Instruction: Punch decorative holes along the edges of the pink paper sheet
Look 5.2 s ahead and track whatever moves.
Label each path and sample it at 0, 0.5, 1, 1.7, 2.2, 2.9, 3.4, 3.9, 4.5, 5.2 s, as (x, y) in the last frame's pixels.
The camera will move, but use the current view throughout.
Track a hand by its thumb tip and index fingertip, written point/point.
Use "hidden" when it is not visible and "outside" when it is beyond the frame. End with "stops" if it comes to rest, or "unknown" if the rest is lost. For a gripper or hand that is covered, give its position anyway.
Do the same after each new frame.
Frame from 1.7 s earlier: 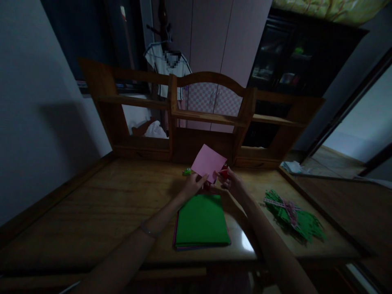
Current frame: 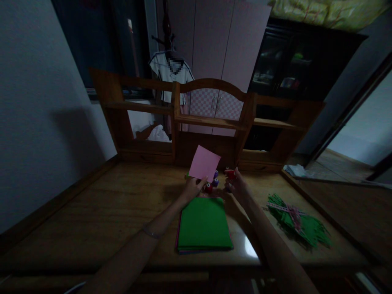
pink paper sheet: (205, 164) (202, 163) (202, 162) (204, 163) (203, 168) (206, 169) (209, 170) stops
small red craft punch: (231, 174) (231, 175) (229, 175) (222, 181) (220, 184) (219, 186) (217, 188) (217, 188) (216, 190) hidden
left hand: (207, 178)/(206, 186) (206, 176)/(205, 185) (205, 175)/(204, 185) (210, 177)/(209, 185) (211, 179)/(209, 189) (213, 182)/(212, 189) (215, 183)/(214, 192) (215, 184)/(215, 193) (217, 185)/(215, 194) (214, 181)/(216, 193)
right hand: (236, 169)/(228, 172) (237, 168)/(229, 178) (233, 170)/(226, 179) (223, 176)/(221, 187) (222, 177)/(219, 191) (220, 178)/(219, 192) (217, 181)/(216, 194) (217, 182)/(215, 194) (217, 185)/(216, 195) (215, 187)/(217, 195)

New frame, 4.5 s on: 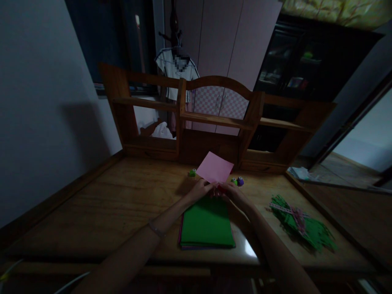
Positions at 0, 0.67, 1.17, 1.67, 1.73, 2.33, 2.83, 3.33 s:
pink paper sheet: (215, 168) (213, 169) (213, 168) (213, 166) (213, 166) (207, 165) stops
small red craft punch: (220, 189) hidden hidden hidden hidden (227, 182) (234, 177) (234, 178)
left hand: (220, 183)/(218, 192) (217, 179)/(219, 192) (217, 180)/(217, 190) (215, 179)/(217, 184) (215, 178)/(217, 183) (213, 176)/(214, 180) stops
right hand: (220, 183)/(219, 194) (219, 186)/(220, 193) (216, 187)/(217, 195) (217, 183)/(217, 192) (218, 183)/(218, 191) (229, 174)/(226, 186) (235, 171)/(234, 185) (236, 170)/(234, 185)

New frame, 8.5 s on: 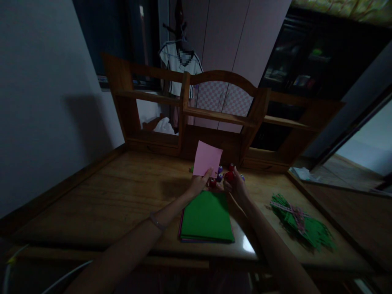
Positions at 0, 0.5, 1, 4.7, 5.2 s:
pink paper sheet: (208, 159) (197, 158) (192, 159) (215, 164) (214, 165)
small red craft punch: (230, 176) (230, 176) (230, 175) (219, 181) (219, 181)
left hand: (212, 169)/(212, 170) (207, 164)/(207, 178) (206, 165)/(207, 179) (218, 178)/(217, 185) (218, 177)/(218, 185)
right hand: (233, 167)/(229, 180) (234, 167)/(228, 179) (234, 168)/(230, 179) (221, 176)/(220, 183) (221, 176)/(218, 185)

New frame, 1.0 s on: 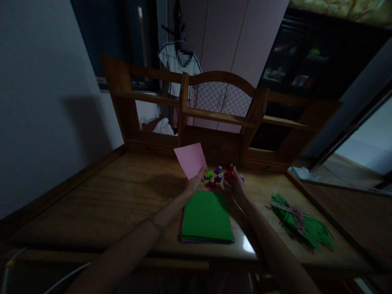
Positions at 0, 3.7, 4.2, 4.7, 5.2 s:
pink paper sheet: (191, 159) (214, 165) stops
small red craft punch: (229, 176) (218, 181) (218, 181) (218, 181) hidden
left hand: (205, 166)/(206, 179) (217, 178)/(217, 186) stops
right hand: (234, 168)/(229, 180) (220, 176)/(219, 183) stops

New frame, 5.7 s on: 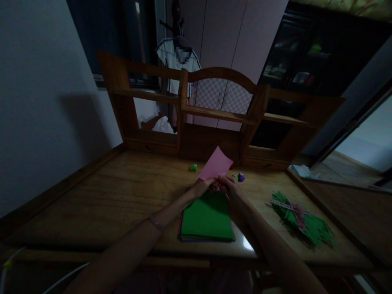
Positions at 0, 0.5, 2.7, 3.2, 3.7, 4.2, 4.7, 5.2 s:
pink paper sheet: (213, 164) (212, 164) (207, 161) (208, 162) (208, 163) (209, 163) (213, 171) (211, 178)
small red craft punch: hidden hidden (224, 176) (228, 176) (231, 176) (231, 176) (234, 175) (231, 176)
right hand: (219, 176)/(217, 182) (218, 177)/(215, 181) (226, 170)/(223, 177) (228, 171)/(226, 173) (221, 176)/(220, 175) stops

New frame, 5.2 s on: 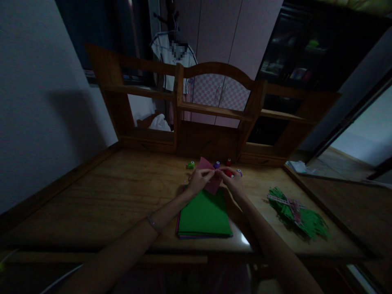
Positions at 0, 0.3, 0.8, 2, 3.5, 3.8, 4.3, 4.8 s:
small red craft punch: (228, 173) (226, 175) (224, 177) (222, 177) (225, 176) (226, 174) (243, 170) (224, 175)
right hand: (219, 171)/(218, 172) (218, 173)/(217, 172) (217, 175)/(216, 174) (216, 175)/(216, 173) (217, 173)/(217, 173) (219, 172)/(218, 173) (235, 164)/(233, 169) (218, 174)/(218, 173)

